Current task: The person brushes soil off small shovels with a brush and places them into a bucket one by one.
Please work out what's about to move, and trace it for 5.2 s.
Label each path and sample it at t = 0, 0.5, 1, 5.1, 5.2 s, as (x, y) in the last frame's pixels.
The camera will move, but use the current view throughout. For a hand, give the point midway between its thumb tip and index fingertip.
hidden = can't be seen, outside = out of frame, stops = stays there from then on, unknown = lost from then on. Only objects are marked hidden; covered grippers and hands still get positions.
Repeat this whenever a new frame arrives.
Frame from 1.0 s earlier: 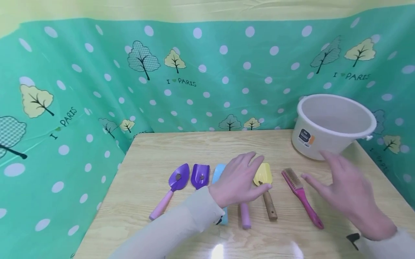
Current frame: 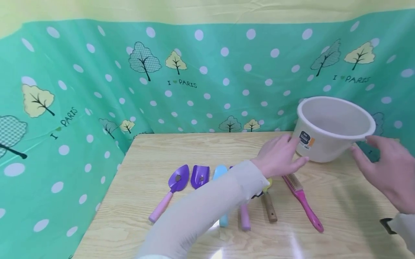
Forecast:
white plastic bucket: (332, 129) (332, 129) (332, 129) (306, 130) (304, 130)
left hand: (303, 151) (308, 140) (312, 139) (296, 137) (294, 137)
right hand: (362, 142) (370, 134) (378, 128) (345, 128) (344, 128)

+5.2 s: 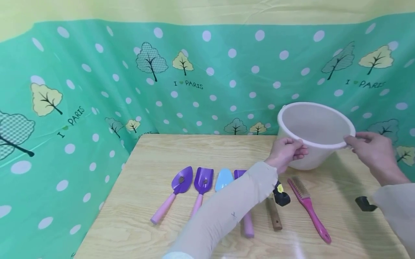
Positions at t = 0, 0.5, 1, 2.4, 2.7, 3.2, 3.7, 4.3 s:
white plastic bucket: (314, 135) (309, 135) (303, 135) (287, 135) (283, 135) (278, 135) (272, 134) (263, 134)
left hand: (303, 143) (298, 143) (292, 143) (277, 144) (273, 144) (267, 144) (262, 144) (253, 146)
right hand: (356, 134) (348, 134) (341, 134) (323, 132) (319, 132) (313, 131) (306, 130) (294, 129)

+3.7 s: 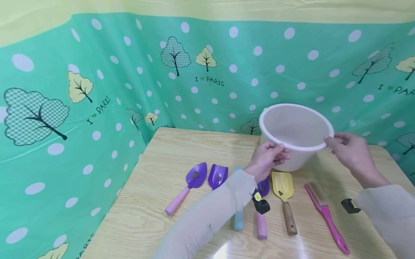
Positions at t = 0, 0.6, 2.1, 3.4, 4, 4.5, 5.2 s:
white plastic bucket: (295, 137) (285, 136) (268, 135) (258, 135) stops
left hand: (283, 146) (274, 147) (256, 146) (245, 146) (241, 147) (228, 154) (216, 173)
right hand: (332, 135) (319, 133) (300, 130) (289, 130) (290, 131) (300, 141) (304, 161)

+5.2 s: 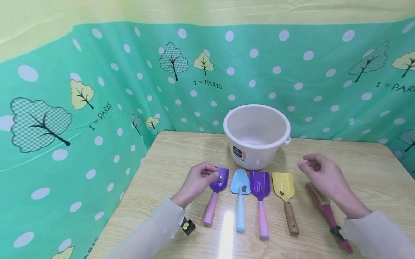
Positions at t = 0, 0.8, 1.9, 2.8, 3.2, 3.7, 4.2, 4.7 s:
left hand: (215, 174) (194, 186) (183, 192) (182, 200) stops
right hand: (302, 160) (314, 182) (333, 201) (328, 213) (328, 217) (328, 217) (330, 216) (332, 214)

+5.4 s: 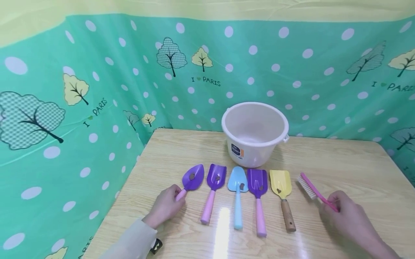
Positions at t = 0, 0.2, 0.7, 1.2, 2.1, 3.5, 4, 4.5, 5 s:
pointed purple shovel with pink handle: (185, 189) (184, 190) (182, 192) (183, 193) (182, 194) (179, 199) stops
pink scrubbing brush: (324, 199) (320, 195) (298, 195) (258, 190) (217, 189) (207, 185) (209, 182) (197, 193) (203, 190)
small brown clump of soil: (192, 176) (190, 177) (189, 179) (190, 180) (189, 180) (197, 171) (200, 167) stops
left hand: (179, 200) (178, 200) (176, 203) (176, 203) (175, 203) (173, 209) stops
right hand: (326, 206) (321, 200) (299, 200) (261, 196) (216, 193) (204, 189) (206, 185) (195, 198) (200, 196)

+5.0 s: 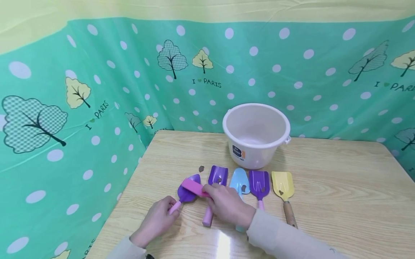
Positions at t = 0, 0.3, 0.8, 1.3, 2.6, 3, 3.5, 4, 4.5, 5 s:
pink scrubbing brush: (204, 192) (209, 187) (214, 181) (212, 179) (213, 180) (209, 183) (201, 190) (204, 186) (210, 181) (207, 179)
left hand: (174, 212) (174, 212) (175, 212) (174, 209) (177, 205) stops
right hand: (201, 198) (206, 192) (210, 184) (210, 181) (212, 184) (209, 187) (200, 194) (202, 192) (207, 187) (204, 183)

